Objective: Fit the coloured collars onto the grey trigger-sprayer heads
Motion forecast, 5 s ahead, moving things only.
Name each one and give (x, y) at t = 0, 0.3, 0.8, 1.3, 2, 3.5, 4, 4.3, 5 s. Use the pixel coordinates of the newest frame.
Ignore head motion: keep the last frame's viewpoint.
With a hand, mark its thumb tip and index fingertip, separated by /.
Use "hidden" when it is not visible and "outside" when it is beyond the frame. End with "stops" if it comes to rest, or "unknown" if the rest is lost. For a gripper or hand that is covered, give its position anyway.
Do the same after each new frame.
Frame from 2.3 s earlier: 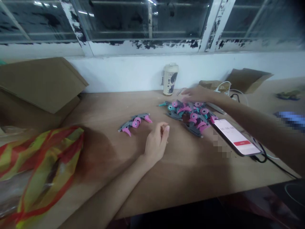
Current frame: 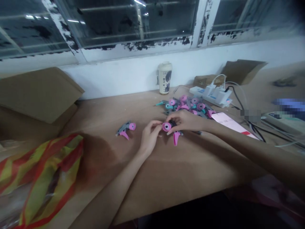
grey trigger-sprayer head with pink collar: (172, 129) (185, 138) (187, 138) (187, 137) (187, 133) (187, 133) (188, 132) stops
left hand: (161, 125)/(162, 124) (178, 139)/(177, 134) (180, 141)/(179, 136) (180, 140)/(179, 137) (175, 135)/(176, 135) (176, 133)/(173, 139) (176, 132)/(174, 140) (177, 132)/(173, 135) (178, 135)/(186, 133)
right hand: (168, 134)/(166, 127) (180, 146)/(171, 136) (181, 149)/(174, 137) (179, 147)/(174, 135) (180, 137)/(177, 128) (181, 141)/(176, 129) (182, 140)/(178, 129) stops

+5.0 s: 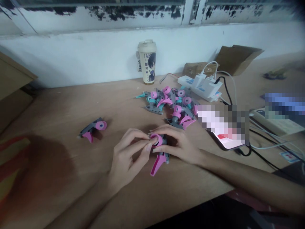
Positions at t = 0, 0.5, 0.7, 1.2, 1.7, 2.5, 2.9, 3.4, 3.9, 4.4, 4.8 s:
grey trigger-sprayer head with pink collar: (159, 146) (160, 146) (161, 146) (162, 144) (162, 144) (161, 145) (161, 148) (164, 150) (160, 146) (159, 152) (157, 152)
left hand: (149, 145)/(159, 143) (154, 145)/(156, 142) (153, 146)/(155, 143) (152, 142)/(152, 145) (152, 143)/(155, 142) (155, 147)/(155, 151) (152, 149)/(155, 148) (154, 150)/(159, 148) (151, 146)/(154, 146) (150, 150)/(156, 146) (147, 149)/(153, 148)
right hand: (155, 152)/(151, 137) (155, 154)/(152, 137) (155, 155)/(152, 138) (155, 153)/(153, 138) (157, 153)/(154, 136) (158, 153)/(152, 138) (158, 159)/(151, 140) (159, 159)/(152, 146) (155, 155)/(149, 142) (155, 158)/(149, 144) (156, 158)/(148, 142)

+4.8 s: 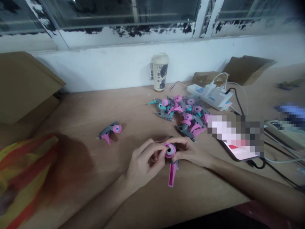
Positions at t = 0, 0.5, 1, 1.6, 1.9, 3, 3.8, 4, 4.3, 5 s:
grey trigger-sprayer head with pink collar: (171, 156) (170, 154) (172, 155) (171, 156) (169, 153) (169, 154) (171, 148) (178, 111) (177, 104) hidden
grey trigger-sprayer head with pink collar: (109, 131) (109, 131) (109, 131) (109, 131) (109, 131) (109, 131) (109, 131) (109, 131) (113, 132) (163, 132)
left hand: (162, 153)/(168, 151) (166, 154)/(172, 148) (168, 151)/(160, 149) (172, 151)/(166, 149) (167, 142)/(165, 146) (164, 149)/(167, 142) (163, 140)/(164, 139) (131, 128)/(131, 124) (117, 134)/(120, 123) (166, 134)/(163, 121)
right hand: (170, 161)/(163, 146) (170, 157)/(163, 144) (169, 161)/(163, 145) (170, 163)/(163, 145) (170, 158)/(163, 141) (168, 157)/(161, 144) (166, 150)/(161, 137) (172, 113)/(173, 106) (172, 94)/(177, 93) (186, 107)/(184, 98)

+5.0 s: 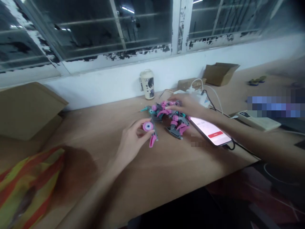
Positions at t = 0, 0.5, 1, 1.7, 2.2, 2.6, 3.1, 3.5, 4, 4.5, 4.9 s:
grey trigger-sprayer head with pink collar: (150, 130) (157, 143) (159, 150) (160, 147) (158, 145) (158, 141) (159, 142) (160, 144) (159, 141) (159, 139) (159, 143)
left hand: (152, 132)/(150, 122) (151, 140)/(150, 134) (152, 150)/(153, 139) (155, 146)/(153, 140) (147, 143)/(148, 145) (149, 139)/(152, 143) (151, 142)/(151, 141) (151, 143)/(153, 143) (152, 142)/(154, 143) (151, 143)/(157, 143) (146, 143)/(154, 141)
right hand: (167, 110)/(166, 103) (151, 151)/(149, 139) (154, 156)/(149, 146) (154, 151)/(153, 143) (153, 148)/(154, 142) (155, 148)/(153, 136) (156, 149)/(153, 138) (156, 148)/(153, 137) (157, 147)/(153, 135) (158, 145)/(154, 134) (158, 149)/(153, 136)

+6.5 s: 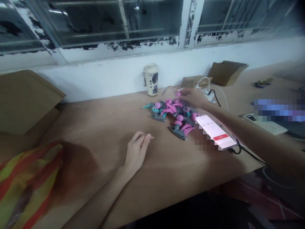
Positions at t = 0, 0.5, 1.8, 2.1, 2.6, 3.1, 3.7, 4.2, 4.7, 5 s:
grey trigger-sprayer head with pink collar: (180, 128) (180, 128) (180, 128) (180, 128) (180, 128) (180, 128) (180, 128) (180, 125) (170, 137) (162, 134)
pile of pink, teal and grey sprayer heads: (171, 110) (170, 108) (160, 107) stops
left hand: (149, 137)/(154, 140) (161, 145)/(158, 134) (168, 133)/(164, 117) (168, 132)/(166, 118) (173, 124)/(174, 118) (164, 138)/(168, 133) (160, 135)/(158, 126) (158, 132)/(156, 124) (161, 139)/(161, 134) (159, 139)/(160, 137)
right hand: (177, 96)/(178, 94) (182, 115)/(184, 98) (181, 114)/(174, 109) unknown

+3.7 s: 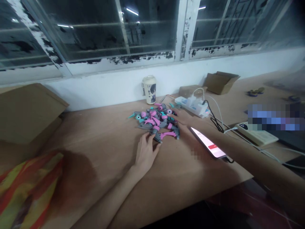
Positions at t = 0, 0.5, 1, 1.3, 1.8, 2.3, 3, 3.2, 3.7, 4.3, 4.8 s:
grey trigger-sprayer head with pink collar: (172, 132) (176, 135) (166, 148) (158, 145) (161, 150) (160, 150) (161, 149) (161, 149) (160, 149) (148, 145) (144, 146)
grey trigger-sprayer head with pink collar: (156, 135) (157, 134) (157, 132) (157, 132) (157, 132) (157, 132) (157, 132) (157, 132) (157, 132) (158, 135) (161, 128)
left hand: (158, 144)/(156, 135) (156, 141)/(154, 133) (157, 149)/(158, 144) (157, 149)/(158, 147) (160, 158)/(161, 154) (159, 155)/(161, 150) (158, 155)/(155, 150) (157, 154)/(155, 148) (156, 154)/(158, 154) (140, 145)/(142, 147) (136, 144)/(138, 146)
right hand: (168, 115)/(169, 110) (172, 139)/(172, 133) unknown

